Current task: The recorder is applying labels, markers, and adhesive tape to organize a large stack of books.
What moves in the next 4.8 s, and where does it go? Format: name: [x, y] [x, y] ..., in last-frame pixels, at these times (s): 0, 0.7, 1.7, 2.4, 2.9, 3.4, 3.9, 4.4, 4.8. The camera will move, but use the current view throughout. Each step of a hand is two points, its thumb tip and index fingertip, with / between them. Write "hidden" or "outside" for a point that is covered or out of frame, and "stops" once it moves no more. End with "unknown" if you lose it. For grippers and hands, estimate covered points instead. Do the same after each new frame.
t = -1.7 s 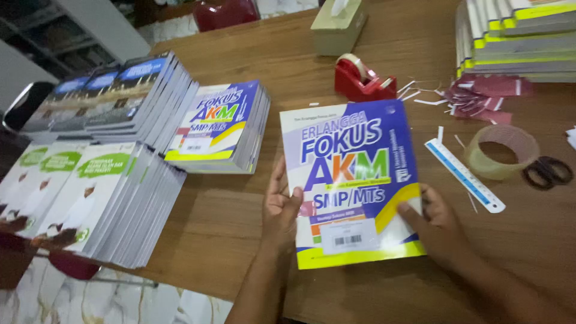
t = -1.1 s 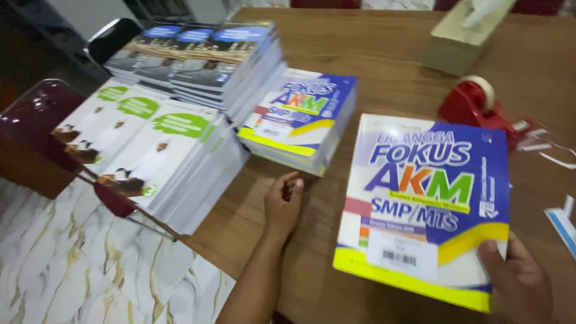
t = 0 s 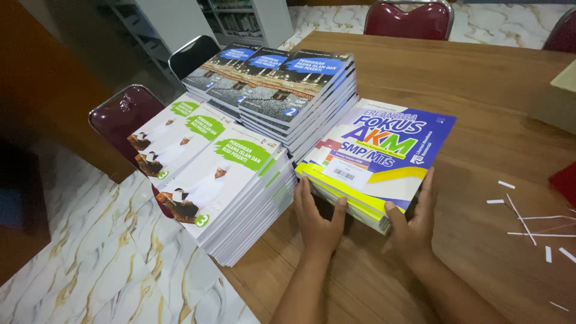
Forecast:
Fokus AKM book with barcode label: [380, 155] [373, 153] [354, 138] stops
left hand: [346, 199]/[306, 178] [341, 199]/[304, 179] [337, 207]/[330, 189] outside outside outside outside outside/[551, 300] [536, 265]/[539, 232]
right hand: [386, 204]/[429, 171] [391, 195]/[418, 169] [455, 263]/[442, 239] outside outside outside outside outside outside

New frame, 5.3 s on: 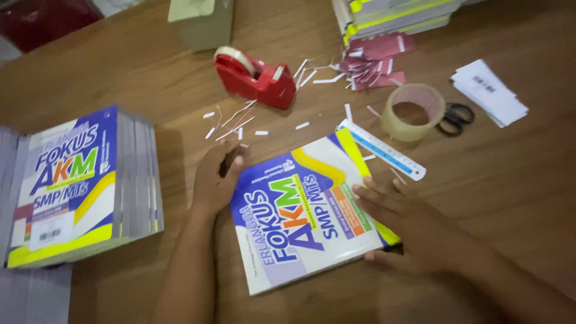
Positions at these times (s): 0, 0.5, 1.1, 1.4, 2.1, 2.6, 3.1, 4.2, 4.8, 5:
Fokus AKM book without barcode label: [308, 212] [303, 217] [319, 205] stops
pink paper strip: hidden hidden hidden hidden hidden hidden hidden [421, 19] [370, 29] [355, 58]
black-handled scissors: [449, 116] [449, 116] [449, 116] [449, 116] [449, 116] [449, 116] [449, 116] [449, 116] [449, 116] [438, 109]
left hand: [241, 162]/[238, 146] [263, 164]/[252, 143] [378, 79]/[367, 56] [367, 62]/[370, 47] [402, 78]/[380, 62] [402, 79]/[387, 62] [396, 89]/[389, 63] [398, 64]/[382, 49] [404, 21]/[399, 40] [386, 51]/[381, 67]
right hand: [371, 260]/[357, 198] [400, 141]/[408, 116] [462, 89]/[465, 76] [457, 39]/[457, 34] [407, 62]/[404, 53] [418, 54]/[421, 43] [409, 57]/[415, 48] [447, 17]/[448, 17] [458, 56]/[459, 58] [454, 114]/[460, 109]

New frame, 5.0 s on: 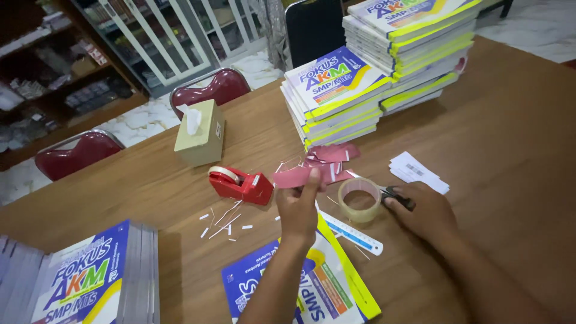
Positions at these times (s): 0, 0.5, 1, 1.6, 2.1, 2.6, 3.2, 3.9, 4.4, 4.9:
pink paper strip: [298, 177] [264, 237] [254, 234] [245, 235] [254, 231] [260, 237] [261, 236] [260, 237] [259, 234] [272, 232]
black-handled scissors: [385, 193] [390, 203] [412, 176] [298, 246] [293, 247] [294, 245] [295, 244] [294, 240] [307, 224] [304, 210]
left hand: [316, 171]/[317, 180] [280, 229]/[286, 236] [267, 228]/[272, 226] [257, 226]/[254, 225] [269, 227]/[262, 224] [275, 227]/[267, 230] [275, 226]/[268, 229] [276, 228]/[268, 228] [274, 223]/[269, 223] [276, 237]/[277, 234]
right hand: [391, 199]/[397, 194] [397, 216]/[406, 210] [411, 204]/[416, 189] [295, 266]/[290, 256] [291, 264]/[293, 265] [293, 265]/[292, 263] [295, 267]/[295, 264] [293, 266]/[300, 266] [300, 246]/[298, 234] [316, 229]/[321, 208]

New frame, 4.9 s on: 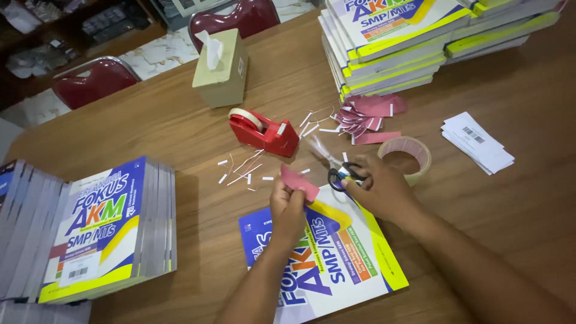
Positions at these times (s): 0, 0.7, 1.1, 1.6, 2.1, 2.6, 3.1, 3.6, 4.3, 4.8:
pink paper strip: [299, 183] [316, 193] [324, 190] [325, 189] [342, 273] [319, 258] [322, 266] [326, 266] [320, 257] [322, 262]
black-handled scissors: [334, 164] [317, 165] stops
blue and white ruler: [375, 193] [366, 188] [380, 189] [381, 193] [385, 177] [366, 190] [372, 209] [373, 217] [367, 224] [376, 256]
left hand: [304, 188]/[304, 186] [315, 190]/[317, 191] [319, 192]/[309, 184] [323, 195]/[325, 187] [349, 297]/[343, 271] [327, 294]/[318, 258] [333, 283]/[325, 260] [326, 286]/[327, 262] [320, 274]/[320, 251] [324, 282]/[317, 248]
right hand: [346, 186]/[353, 164] [383, 208]/[383, 204] [402, 208]/[411, 206] [401, 208]/[411, 208] [410, 204]/[412, 196] [387, 206]/[386, 192] [381, 230]/[382, 213] [386, 232]/[380, 212] [381, 239]/[379, 211] [393, 266]/[388, 244]

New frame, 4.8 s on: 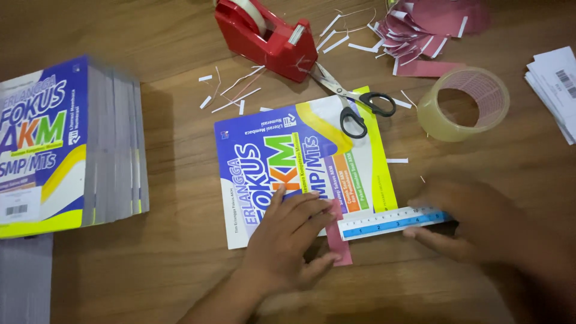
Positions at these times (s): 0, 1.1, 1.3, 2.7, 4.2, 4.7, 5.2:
pink paper strip: [337, 233] [338, 235] [339, 235] [339, 237] [331, 248] stops
blue and white ruler: [396, 221] [391, 220] [392, 221] [392, 220] [389, 191] stops
left hand: [336, 255]/[333, 217] [339, 254]/[333, 217] [340, 255]/[335, 216] [341, 256]/[337, 214] [317, 250]/[329, 222] stops
right hand: [418, 238]/[415, 212] [409, 237]/[410, 207] [411, 239]/[404, 200] [413, 237]/[409, 207] [298, 42]/[296, 28] [288, 41]/[293, 51] [295, 44]/[292, 49]

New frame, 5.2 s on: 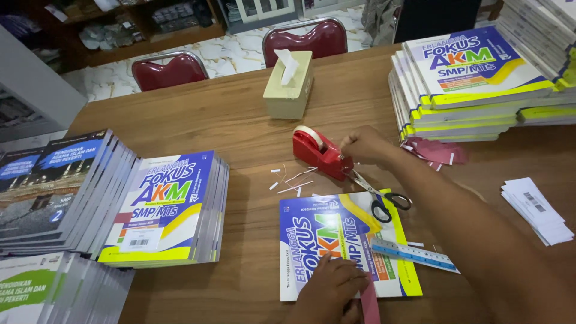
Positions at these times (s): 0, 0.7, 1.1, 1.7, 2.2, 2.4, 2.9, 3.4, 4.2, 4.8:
piece of clear tape: hidden hidden [347, 166] [382, 236] [381, 276] [376, 272] stops
left hand: [356, 306]/[368, 286] [358, 304]/[367, 285] [357, 305]/[367, 281] [361, 300]/[374, 277] [372, 300]/[371, 277] stops
right hand: [346, 153]/[343, 156] [350, 157]/[346, 145] [353, 164]/[352, 157] [395, 243]/[391, 235] [389, 284]/[384, 281] [387, 283]/[380, 281] [389, 283]/[386, 283] [386, 280]/[379, 271] [386, 286]/[377, 260] [377, 289]/[377, 260]

